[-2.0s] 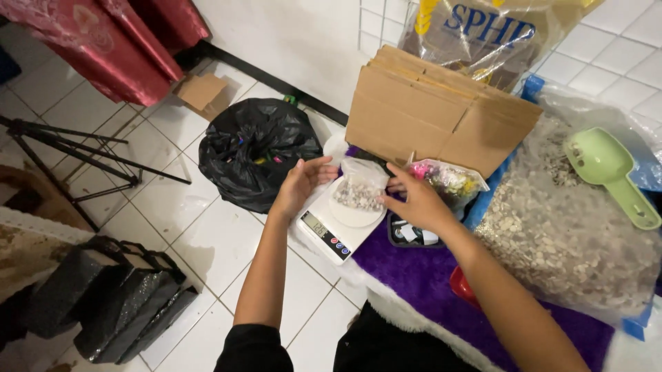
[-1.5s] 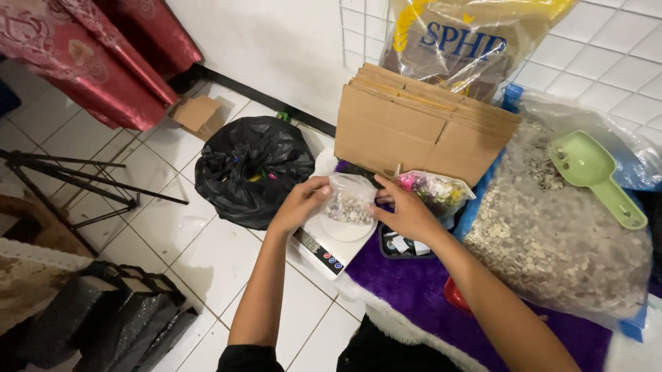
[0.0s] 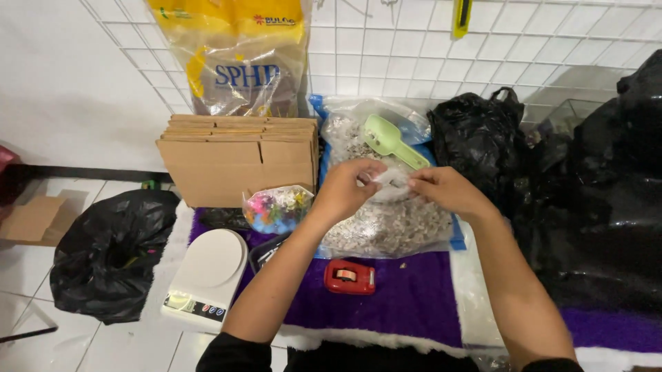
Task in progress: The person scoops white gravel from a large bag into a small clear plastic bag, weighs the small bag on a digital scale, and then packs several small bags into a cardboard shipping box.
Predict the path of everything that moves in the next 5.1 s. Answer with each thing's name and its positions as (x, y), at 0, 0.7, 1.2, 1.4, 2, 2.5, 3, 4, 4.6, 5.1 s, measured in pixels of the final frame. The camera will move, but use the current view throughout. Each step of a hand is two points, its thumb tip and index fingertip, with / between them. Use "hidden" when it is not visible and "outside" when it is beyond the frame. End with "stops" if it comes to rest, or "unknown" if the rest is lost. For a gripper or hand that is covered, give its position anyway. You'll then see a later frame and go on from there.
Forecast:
small clear plastic bag of white gravel: (391, 186) (388, 183) (388, 182) (379, 178) (380, 179) (392, 168) (394, 184) (394, 176) (399, 173) (400, 178)
left hand: (377, 189)/(384, 172) (369, 165)/(367, 158) (355, 144)/(358, 141) (359, 149)/(366, 140) (366, 130)/(366, 136) (368, 125)/(378, 126) (378, 129)/(384, 130) (364, 125)/(371, 129) (382, 125)/(385, 125) (406, 131)/(399, 110)
right hand: (414, 183)/(408, 183) (423, 163)/(424, 159) (414, 163)/(413, 147) (418, 153)/(411, 135) (421, 165)/(422, 130) (429, 165)/(437, 162) (434, 158)/(434, 158) (432, 146)/(428, 148) (439, 147)/(434, 145) (443, 157)/(441, 152)

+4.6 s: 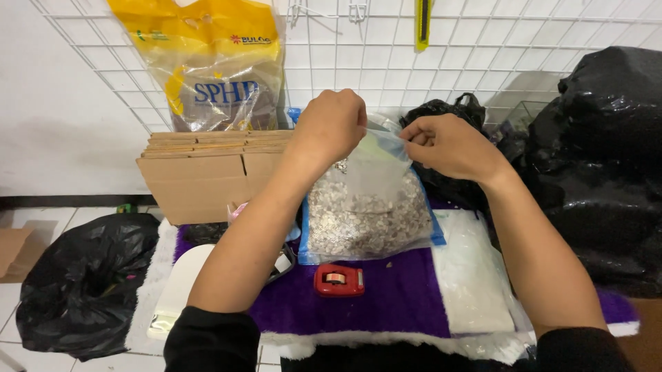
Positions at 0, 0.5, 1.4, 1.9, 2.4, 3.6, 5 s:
small clear plastic bag of white gravel: (375, 172) (377, 176) (380, 171) (384, 177) (376, 176) (379, 169) (367, 211)
left hand: (357, 128)/(359, 128) (378, 132)/(371, 114) (376, 201)/(371, 189) (384, 170)/(381, 150) (373, 151)/(374, 144) (364, 213)/(362, 196) (354, 190)/(353, 193)
right hand: (409, 145)/(406, 144) (414, 153)/(412, 150) (415, 192)/(410, 162) (420, 162)/(413, 155) (420, 145)/(417, 145) (387, 202)/(388, 185) (390, 188)/(390, 179)

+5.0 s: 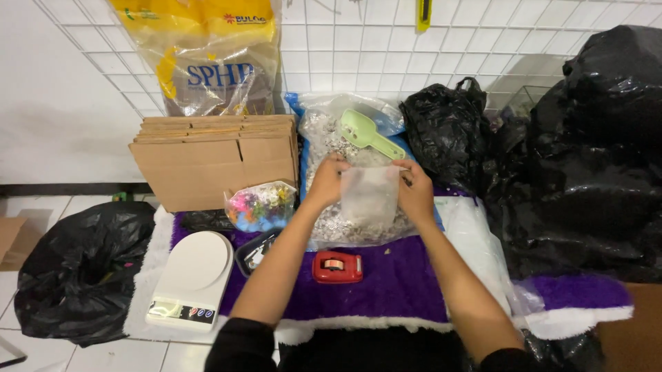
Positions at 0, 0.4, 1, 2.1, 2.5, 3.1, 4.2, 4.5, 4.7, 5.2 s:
small clear plastic bag of white gravel: (369, 193) (375, 181) (376, 163) (374, 176) (371, 173) (369, 175) (369, 187) (364, 175) (361, 177) (358, 178)
left hand: (357, 172)/(355, 175) (360, 167)/(352, 172) (364, 153)/(349, 172) (367, 185)/(372, 181) (360, 190)/(360, 179) (362, 197)/(357, 185) (359, 182)/(362, 165) (383, 222)/(385, 187) (388, 238)/(384, 195) (403, 244)/(386, 200)
right hand: (393, 171)/(393, 161) (397, 163)/(398, 154) (396, 162)/(396, 174) (387, 186)/(379, 174) (378, 192)/(377, 177) (380, 198)/(377, 181) (376, 183)/(375, 160) (380, 182)/(368, 158) (373, 175)/(371, 166) (351, 185)/(352, 168)

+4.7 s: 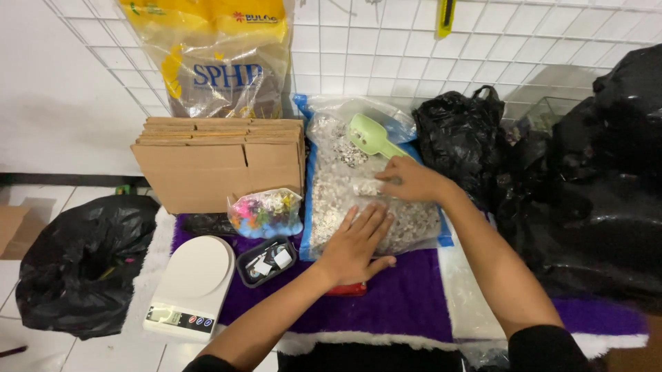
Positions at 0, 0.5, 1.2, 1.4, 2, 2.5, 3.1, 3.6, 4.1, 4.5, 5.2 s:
left hand: (395, 262)/(392, 216) (410, 270)/(394, 220) (407, 272)/(394, 232) (364, 213)/(368, 201) (360, 200)/(363, 185) (364, 205)/(358, 191) (364, 209)/(367, 192) (368, 219)/(368, 187) (364, 207)/(369, 188) (360, 213)/(370, 195) (357, 211)/(360, 189)
right hand: (381, 191)/(379, 181) (357, 200)/(359, 182) (352, 197)/(362, 181) (366, 207)/(364, 181) (363, 203)/(366, 185) (376, 205)/(374, 186) (386, 205)/(382, 193) (379, 209)/(379, 192) (384, 203)/(373, 190) (389, 229)/(379, 203) (362, 208)/(370, 182)

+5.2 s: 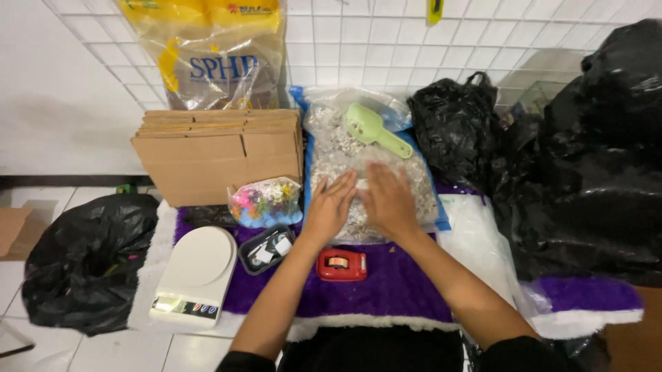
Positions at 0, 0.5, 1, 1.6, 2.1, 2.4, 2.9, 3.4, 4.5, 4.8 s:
small clear plastic bag of white gravel: (362, 185) (365, 183) (366, 186) (368, 184) (371, 174) (371, 167) (364, 179) (362, 190) (380, 172) (380, 178)
black plastic wrapping sheet: (450, 126) (450, 126) (450, 126) (450, 126) (450, 126) (448, 107) (403, 82) (373, 151) (378, 151) (380, 151)
left hand: (355, 193)/(357, 172) (355, 191)/(353, 172) (350, 194)/(350, 179) (341, 187)/(349, 176) (361, 185)/(347, 160) (359, 183)/(351, 158) (362, 185)/(348, 163) (379, 194)/(359, 181) (377, 186)/(373, 168) (371, 196)/(366, 177)
right hand: (360, 191)/(367, 164) (375, 190)/(380, 164) (382, 189)/(392, 168) (389, 189)/(391, 171) (430, 155)/(445, 132) (447, 131)/(447, 128) (416, 138)/(406, 131) (398, 183)/(389, 175) (404, 195)/(405, 170) (405, 173)/(403, 158)

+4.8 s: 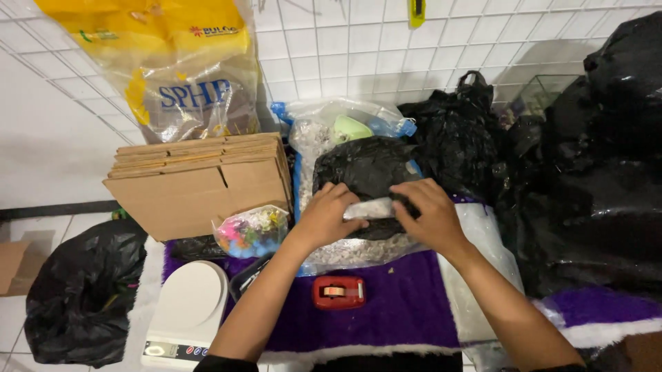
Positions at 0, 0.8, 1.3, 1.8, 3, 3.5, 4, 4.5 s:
black plastic wrapping sheet: (367, 181) (365, 181) (359, 177) (359, 176) (354, 175) (359, 184) (353, 182) (358, 189)
left hand: (362, 228)/(355, 207) (358, 240)/(360, 226) (353, 214)/(353, 209) (334, 220)/(334, 214) (373, 215)/(364, 193) (370, 211)/(365, 201) (355, 219)/(352, 197) (363, 224)/(356, 206)
right hand: (395, 204)/(391, 189) (375, 227)/(368, 209) (367, 229)/(364, 205) (377, 205)/(369, 204) (381, 188)/(374, 182) (378, 222)/(367, 200) (371, 211)/(366, 201) (374, 218)/(371, 206)

